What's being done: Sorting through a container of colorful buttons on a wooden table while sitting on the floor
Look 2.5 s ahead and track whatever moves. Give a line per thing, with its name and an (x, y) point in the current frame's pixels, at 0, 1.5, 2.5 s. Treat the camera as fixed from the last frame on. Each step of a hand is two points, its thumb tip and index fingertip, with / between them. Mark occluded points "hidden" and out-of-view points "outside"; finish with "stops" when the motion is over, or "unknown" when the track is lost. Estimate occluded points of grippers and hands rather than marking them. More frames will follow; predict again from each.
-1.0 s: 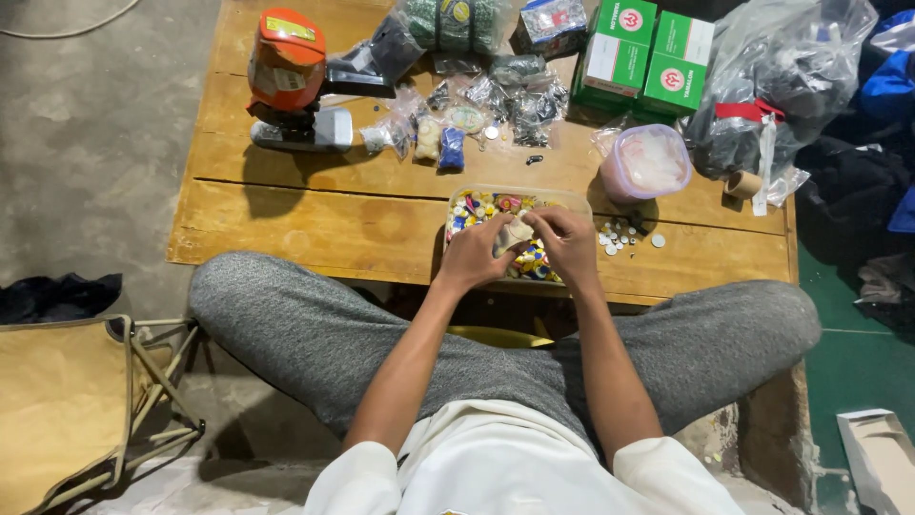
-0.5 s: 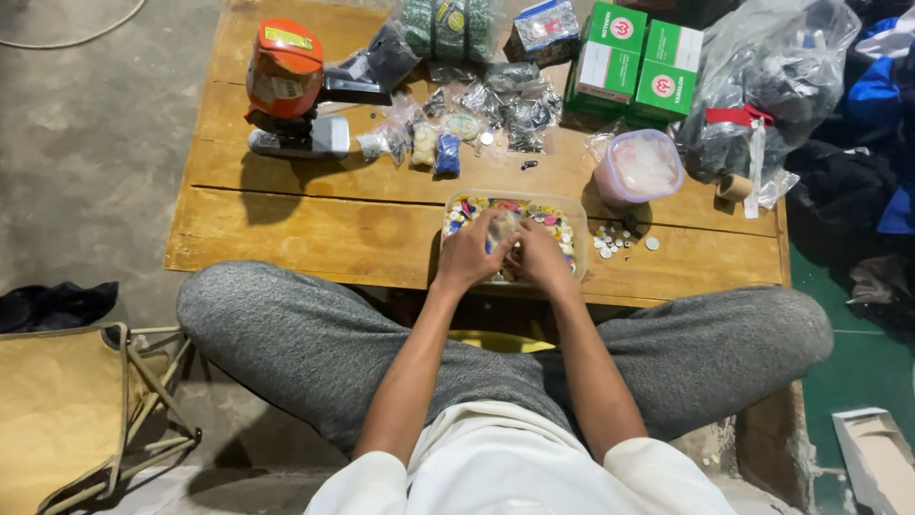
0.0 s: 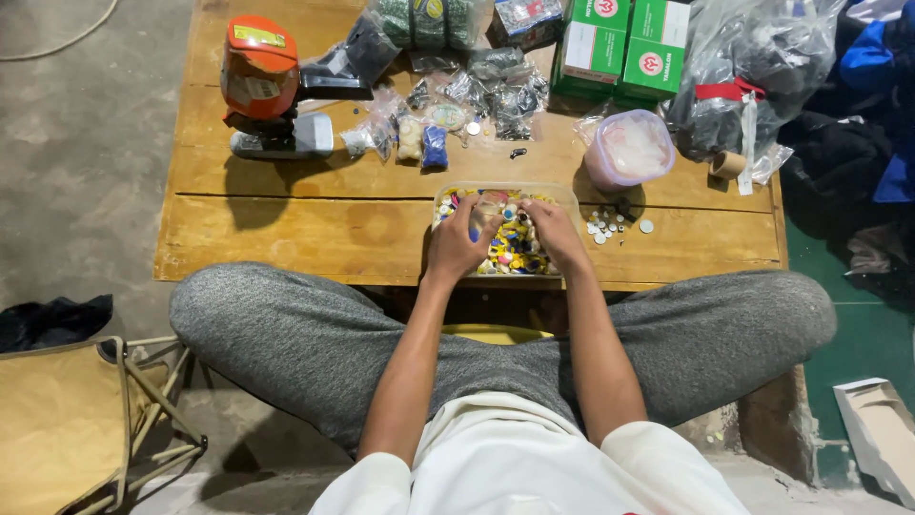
left hand: (505, 220)/(487, 201) (498, 216)/(481, 199) (484, 210)/(473, 200)
right hand: (524, 197)/(517, 195) (506, 226)/(502, 216) (496, 230)/(488, 213)

